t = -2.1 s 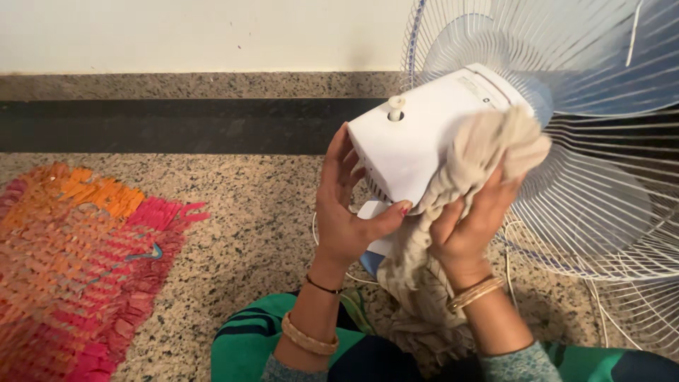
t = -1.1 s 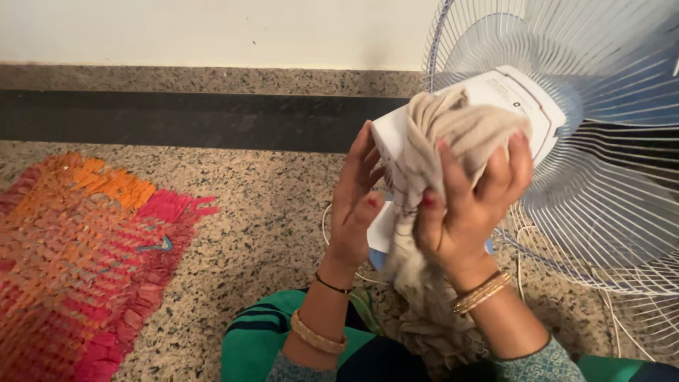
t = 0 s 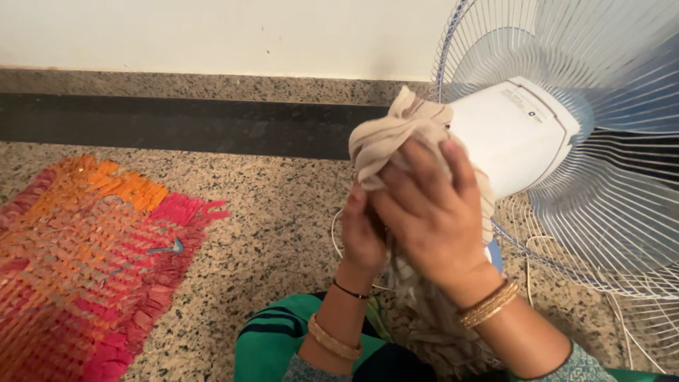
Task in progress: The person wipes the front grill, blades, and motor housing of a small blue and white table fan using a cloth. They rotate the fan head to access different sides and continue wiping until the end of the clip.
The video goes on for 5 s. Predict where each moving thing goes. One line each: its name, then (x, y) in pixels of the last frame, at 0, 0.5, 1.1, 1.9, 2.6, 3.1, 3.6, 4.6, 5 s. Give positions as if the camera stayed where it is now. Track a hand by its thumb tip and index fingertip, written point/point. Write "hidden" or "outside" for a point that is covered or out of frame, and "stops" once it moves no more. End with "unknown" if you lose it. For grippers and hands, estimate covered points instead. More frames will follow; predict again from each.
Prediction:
beige striped cloth: (408, 143) (417, 188) (326, 207) (398, 186) (394, 187) (408, 226) (401, 170) (404, 189) (410, 223)
blue and white table fan: (536, 133) (532, 132) (535, 128) (531, 122) (527, 123) stops
left hand: (352, 190)/(378, 152) (379, 189)/(390, 170) (273, 180)/(297, 155) (423, 211)/(405, 187) (419, 209)/(402, 192) (394, 177)/(386, 148) (423, 195)/(398, 165) (436, 193)/(394, 171) (386, 176)/(378, 157)
right hand: (382, 202)/(376, 183) (397, 243)/(391, 234) (451, 227)/(475, 192) (442, 178)/(469, 118) (450, 167)/(462, 117) (452, 172)/(463, 123) (458, 165)/(459, 122) stops

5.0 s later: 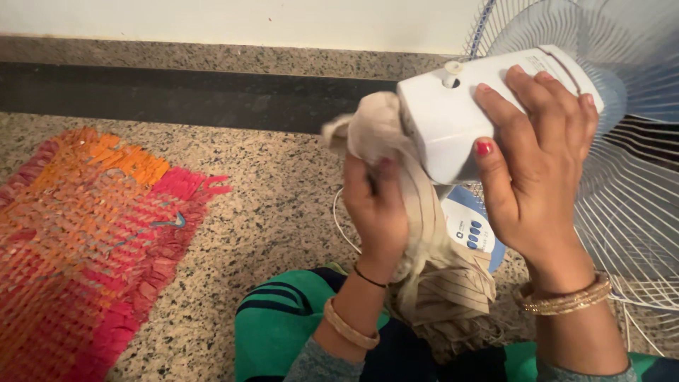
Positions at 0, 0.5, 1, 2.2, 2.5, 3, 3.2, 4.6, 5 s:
beige striped cloth: (419, 207) (433, 219) (420, 178) (429, 218) (425, 229) (431, 229) (432, 222) (496, 143) (469, 185)
blue and white table fan: (552, 100) (559, 100) (556, 101) (554, 103) (554, 104) (555, 103) (555, 100) (569, 95) (561, 102)
left hand: (395, 156)/(387, 136) (407, 171)/(404, 161) (455, 198)/(440, 173) (422, 170)/(398, 131) (404, 160)/(437, 145) (406, 176)/(420, 163) (404, 176)/(413, 163) (471, 182)/(396, 109) (455, 179)/(393, 110)
right hand: (480, 144)/(480, 96) (482, 142)/(484, 95) (479, 144)/(483, 96) (478, 142)/(479, 97) (479, 141)/(480, 96) (484, 143)/(483, 95) (481, 142)/(481, 94) (505, 117)/(517, 72) (480, 193)/(494, 177)

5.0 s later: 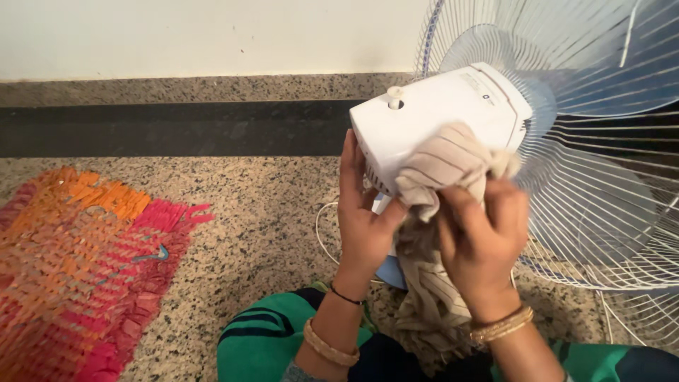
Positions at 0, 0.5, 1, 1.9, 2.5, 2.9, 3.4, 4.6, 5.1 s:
beige striped cloth: (430, 196) (446, 187) (428, 210) (432, 226) (438, 218) (426, 206) (430, 201) (384, 182) (427, 203)
left hand: (412, 192)/(351, 132) (417, 193)/(355, 133) (414, 190)/(354, 130) (413, 191)/(352, 132) (416, 190)/(352, 133) (414, 192)/(355, 133) (416, 193)/(355, 133) (394, 180)/(358, 138) (415, 194)/(360, 139)
right hand: (442, 203)/(451, 187) (462, 125)/(482, 97) (441, 202)/(459, 174) (455, 203)/(490, 161) (479, 167)/(509, 110) (429, 215)/(441, 179) (449, 191)/(455, 148) (387, 188)/(396, 139) (441, 134)/(453, 100)

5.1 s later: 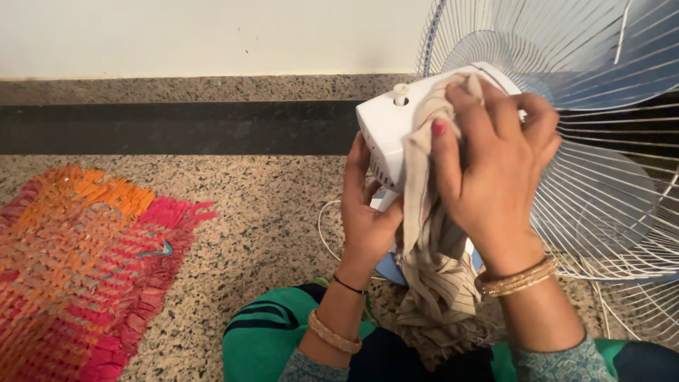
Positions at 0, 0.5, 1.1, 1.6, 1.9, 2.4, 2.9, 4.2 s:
beige striped cloth: (426, 196) (380, 167) (443, 209) (424, 223) (434, 221) (438, 211) (412, 257) (426, 312)
left hand: (416, 189)/(362, 134) (399, 177)/(363, 138) (421, 190)/(366, 134) (419, 186)/(365, 131) (417, 186)/(365, 131) (418, 186)/(364, 133) (417, 185)/(366, 134) (417, 277)/(423, 262)
right hand: (441, 129)/(453, 96) (381, 186)/(388, 143) (484, 160)/(485, 119) (443, 199)/(467, 162) (455, 202)/(477, 161) (469, 158)/(489, 106) (420, 234)/(433, 199) (427, 286)/(426, 260)

